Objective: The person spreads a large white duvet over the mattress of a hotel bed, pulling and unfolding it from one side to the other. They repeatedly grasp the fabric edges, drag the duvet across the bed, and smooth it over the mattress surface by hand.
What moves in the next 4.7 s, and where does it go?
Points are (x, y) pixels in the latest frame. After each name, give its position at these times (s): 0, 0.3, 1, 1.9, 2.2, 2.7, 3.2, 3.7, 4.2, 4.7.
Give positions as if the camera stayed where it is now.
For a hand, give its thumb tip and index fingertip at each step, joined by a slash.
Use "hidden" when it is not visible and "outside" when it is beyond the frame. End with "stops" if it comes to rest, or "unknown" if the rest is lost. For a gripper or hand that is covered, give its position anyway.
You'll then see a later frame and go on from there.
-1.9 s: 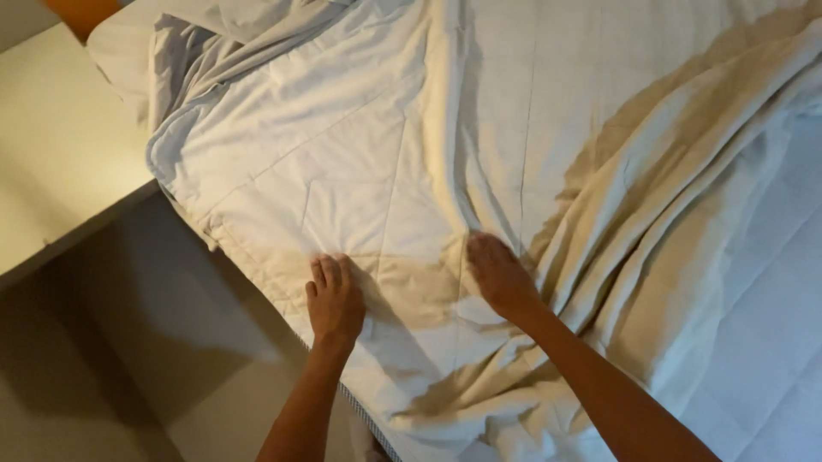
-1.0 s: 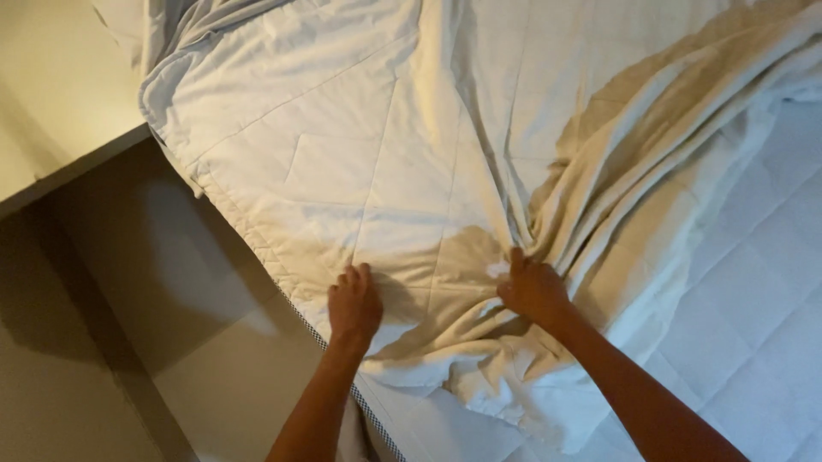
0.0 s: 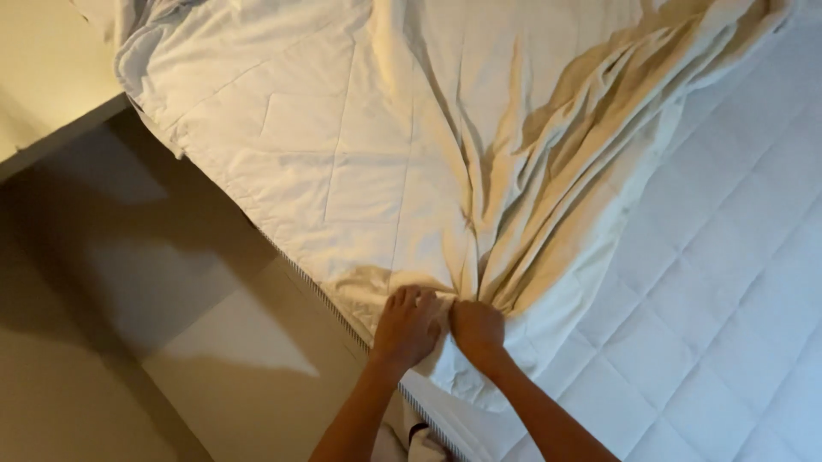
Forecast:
white quilted duvet: (430, 160) (419, 167) (411, 183) (413, 187) (435, 192) (440, 200) (452, 200) (457, 210) (446, 220) (460, 240)
left hand: (435, 322)/(433, 296) (407, 340)/(412, 322) (444, 362)/(430, 331) (370, 343)/(377, 329) (407, 339)/(405, 318) (455, 398)/(443, 347) (428, 375)/(426, 354) (450, 409)/(432, 406) (392, 362)/(366, 345) (407, 377)/(385, 364)
right hand: (457, 312)/(463, 319) (432, 323)/(450, 328) (464, 312)/(474, 319) (466, 335)/(489, 334) (457, 344)/(478, 341) (494, 380)/(474, 362) (477, 383)/(473, 352) (465, 398)/(454, 356) (492, 417)/(487, 397) (462, 379)/(451, 338)

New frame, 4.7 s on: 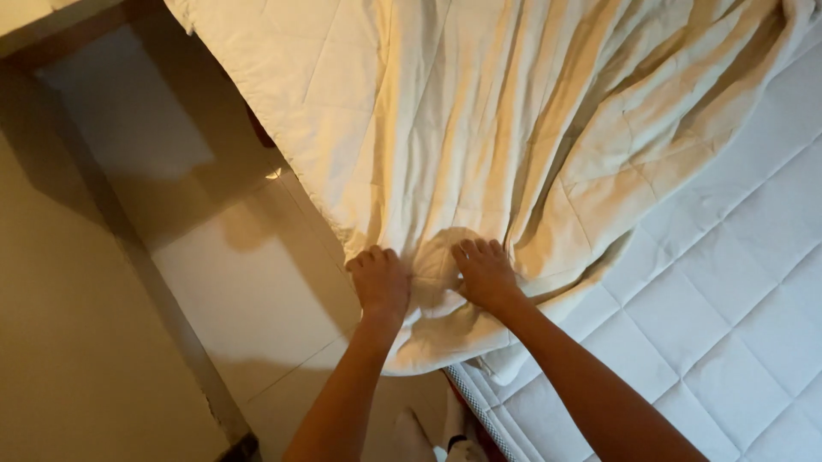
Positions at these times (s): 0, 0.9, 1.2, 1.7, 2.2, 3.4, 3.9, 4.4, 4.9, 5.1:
white quilted duvet: (475, 148) (476, 145) (479, 150) (467, 147) (480, 150) (460, 184) (452, 194) (465, 222) (477, 241) (485, 257)
left hand: (404, 277)/(384, 264) (333, 254)/(325, 267) (359, 267)/(349, 263) (467, 311)/(458, 276) (467, 319)/(462, 301) (460, 340)/(452, 320) (461, 327)/(435, 295) (455, 367)/(446, 336) (487, 429)/(481, 385) (468, 431)/(468, 391)
right hand: (457, 286)/(452, 245) (479, 286)/(473, 273) (455, 289)/(480, 279) (528, 276)/(531, 280) (543, 305)/(544, 294) (510, 325)/(502, 298) (504, 281)/(496, 266) (501, 377)/(493, 328) (541, 402)/(535, 379) (546, 438)/(530, 394)

